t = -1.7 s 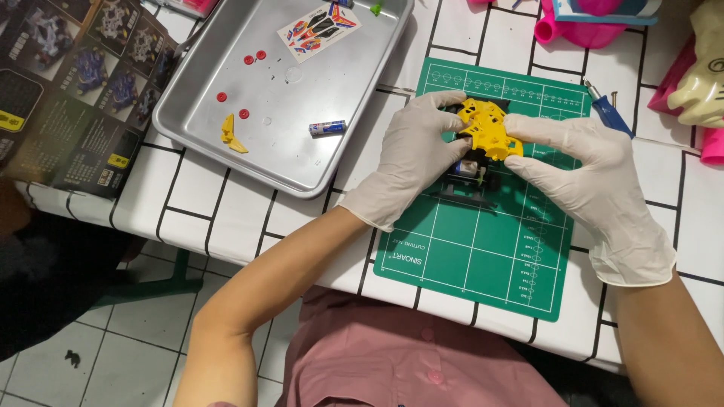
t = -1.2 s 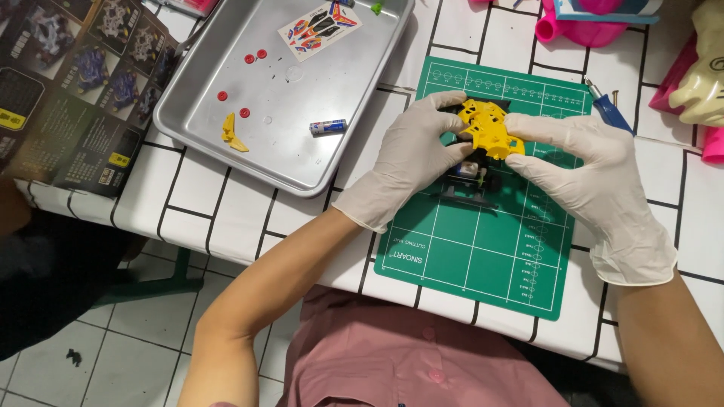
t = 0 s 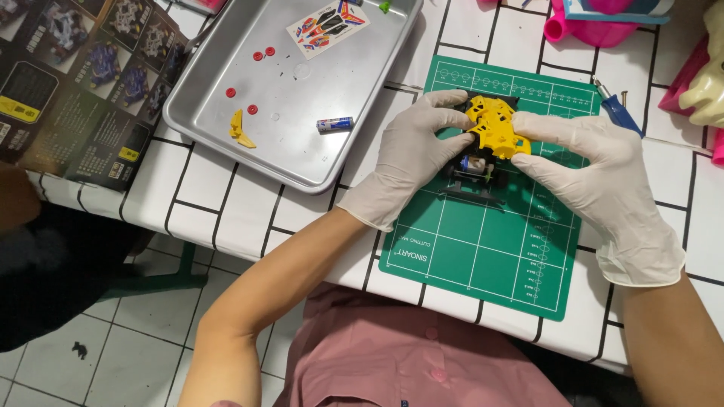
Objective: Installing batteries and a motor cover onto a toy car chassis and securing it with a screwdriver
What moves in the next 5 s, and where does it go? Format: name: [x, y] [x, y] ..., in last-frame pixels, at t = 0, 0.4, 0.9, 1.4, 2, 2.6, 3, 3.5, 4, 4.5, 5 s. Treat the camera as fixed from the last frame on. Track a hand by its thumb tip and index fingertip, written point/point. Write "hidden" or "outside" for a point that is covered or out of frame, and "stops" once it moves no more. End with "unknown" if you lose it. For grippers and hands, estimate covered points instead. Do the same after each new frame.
yellow toy car body shell: [496, 127] [495, 127] [495, 132] [495, 132] [490, 135] [481, 140] [483, 136] [480, 138] [482, 139] [497, 139] [481, 111]
black toy car chassis: [477, 159] [477, 159] [477, 159] [477, 159] [477, 159] [477, 159] [477, 159] [481, 148] [483, 146] [499, 137] [482, 113]
small black body clip: hidden hidden hidden hidden hidden hidden hidden [525, 180] [526, 175] [540, 150] [526, 148]
left hand: [470, 140]/[471, 125] [473, 143]/[475, 123] [466, 144]/[473, 102] [474, 160]/[468, 141] [468, 132]/[474, 86] [477, 160]/[477, 107] [491, 157]/[469, 85] [498, 164]/[460, 100] [495, 171]/[468, 84] [504, 175]/[497, 79] [496, 125]/[444, 61]
right hand: [517, 161]/[520, 124] [514, 161]/[519, 125] [517, 164]/[521, 128] [516, 165]/[520, 130] [501, 174]/[507, 142] [489, 188]/[495, 149] [507, 170]/[508, 134] [524, 201]/[521, 164] [537, 183]/[522, 162] [540, 162]/[544, 137] [527, 154]/[536, 131]

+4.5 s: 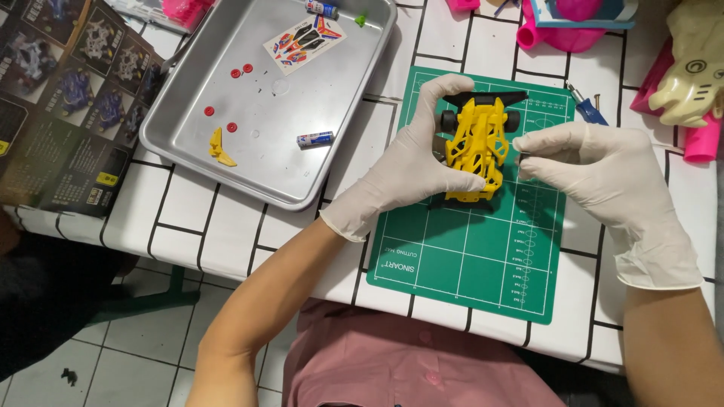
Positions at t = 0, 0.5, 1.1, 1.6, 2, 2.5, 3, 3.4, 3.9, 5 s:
yellow toy car body shell: [476, 149] [459, 123] [457, 121] [458, 120] [457, 117] [456, 120] [454, 120] [452, 118] [454, 117] [465, 126]
black toy car chassis: [475, 151] [457, 128] [456, 127] [458, 126] [456, 122] [456, 125] [453, 124] [452, 123] [454, 121] [463, 132]
small black body clip: [519, 157] [505, 156] [485, 164] [487, 165] [487, 162] [492, 157] [486, 160] [486, 161] [498, 148] hidden
left hand: [485, 184]/[472, 91] [473, 136]/[421, 74] [469, 126]/[416, 88] [472, 128]/[414, 89] [471, 124]/[410, 86] [468, 124]/[411, 90] [468, 126]/[406, 90] [468, 125]/[403, 90] [467, 123]/[403, 88] [479, 144]/[418, 87]
right hand: [520, 169]/[522, 145] [507, 162]/[514, 140] [491, 155]/[490, 150] [491, 157]/[497, 157] [491, 150]/[495, 154] [498, 151]/[501, 148] [497, 141]/[495, 158] [493, 140]/[495, 150] [506, 141]/[512, 143] [549, 124]/[543, 120]

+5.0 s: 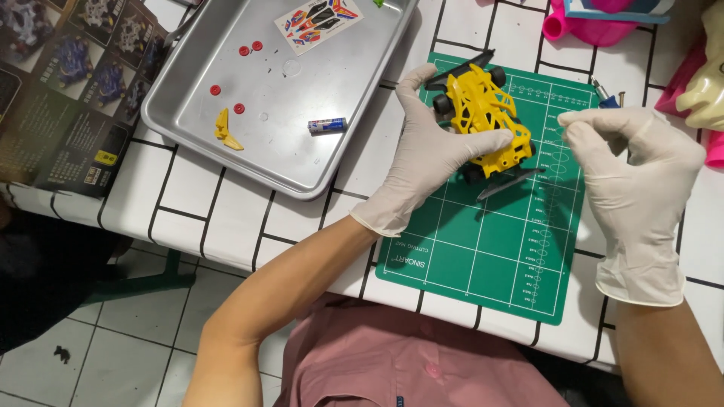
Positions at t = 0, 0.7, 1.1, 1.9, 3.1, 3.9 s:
yellow toy car body shell: [488, 119] [496, 142] [492, 143] stops
black toy car chassis: [485, 125] [492, 150] stops
yellow spoiler wing: [225, 131] [225, 131] [225, 131] [227, 134] [500, 136] [507, 172]
left hand: [504, 139]/[439, 75] [509, 160]/[471, 77] [509, 157]/[454, 76] [232, 133]/[217, 126] [485, 135]/[483, 119] [485, 172]/[491, 164]
right hand: [576, 121]/[570, 116] [522, 155]/[523, 137] [516, 157]/[517, 138] [548, 137]/[541, 125] [523, 163]/[530, 135] [509, 173]/[514, 170]

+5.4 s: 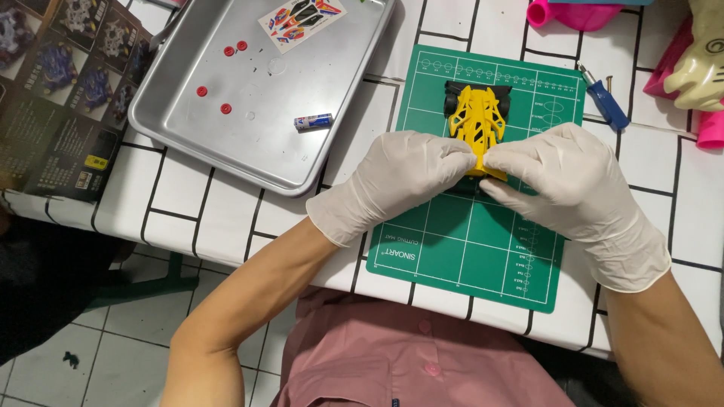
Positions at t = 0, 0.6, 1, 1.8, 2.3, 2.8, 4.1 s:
left hand: [465, 154]/[463, 159] [465, 153]/[474, 156] [466, 158]/[473, 156] [461, 155]/[479, 151] [472, 163]/[477, 146] [458, 153]/[469, 147] [465, 163]/[459, 126]
right hand: [482, 171]/[490, 160] [483, 163]/[483, 160] [485, 160]/[486, 163] [485, 160]/[488, 162] [518, 141]/[509, 138] [494, 153]/[494, 148] [481, 174]/[486, 156]

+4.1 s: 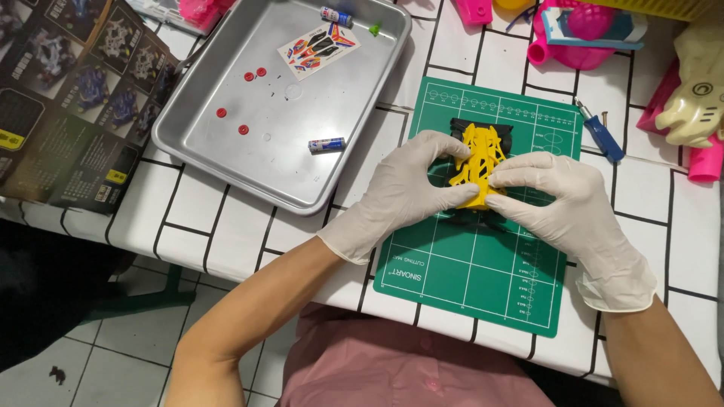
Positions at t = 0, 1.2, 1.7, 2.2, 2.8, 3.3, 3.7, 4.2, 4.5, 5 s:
yellow spoiler wing: [476, 197] [491, 204] stops
red guide roller: [243, 129] [241, 127] [391, 187] [452, 221] [446, 221] [447, 221] [450, 221] [447, 224] [444, 223] [447, 229]
left hand: [471, 190]/[466, 155] [245, 133]/[250, 129] [393, 190]/[396, 179] [445, 223]/[449, 216] [441, 219]/[446, 215] [436, 217]/[445, 219] [439, 219]/[448, 218] [438, 220]/[447, 222] stops
right hand: [487, 200]/[492, 184] [521, 173]/[584, 91] [526, 173]/[568, 101] [521, 177]/[557, 106] [520, 177]/[549, 111] [500, 192]/[507, 142] [478, 218]/[478, 179] [449, 212]/[453, 220] [447, 214]/[447, 218] [440, 223]/[448, 220]

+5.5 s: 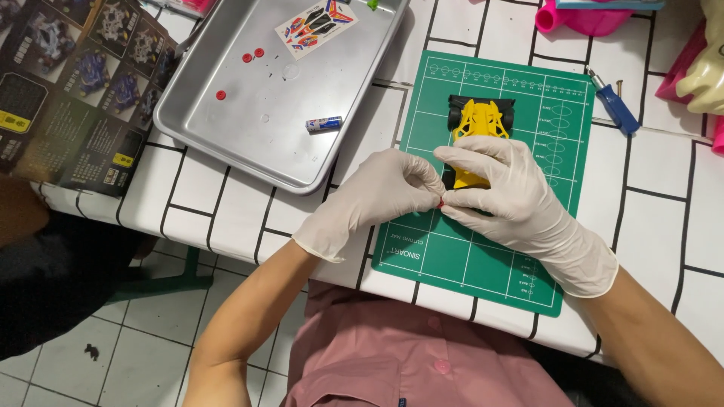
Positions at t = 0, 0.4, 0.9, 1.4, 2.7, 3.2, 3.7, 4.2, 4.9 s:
red guide roller: [221, 95] [221, 95] hidden hidden [514, 178] [509, 210] stops
left hand: [435, 200]/[442, 201] [436, 200]/[440, 197] [231, 77]/[234, 54] [218, 96]/[220, 82] [490, 157]/[501, 126] [482, 178]/[486, 154] [480, 179]/[487, 154] [480, 177]/[486, 154] [480, 170]/[487, 149]
right hand: [434, 201]/[444, 198] [437, 205]/[449, 200] [487, 180]/[512, 135] [519, 149]/[532, 117] [514, 175]/[518, 144] [518, 224]/[526, 206] [517, 226]/[528, 207] [512, 227]/[525, 209] [521, 224]/[528, 204]

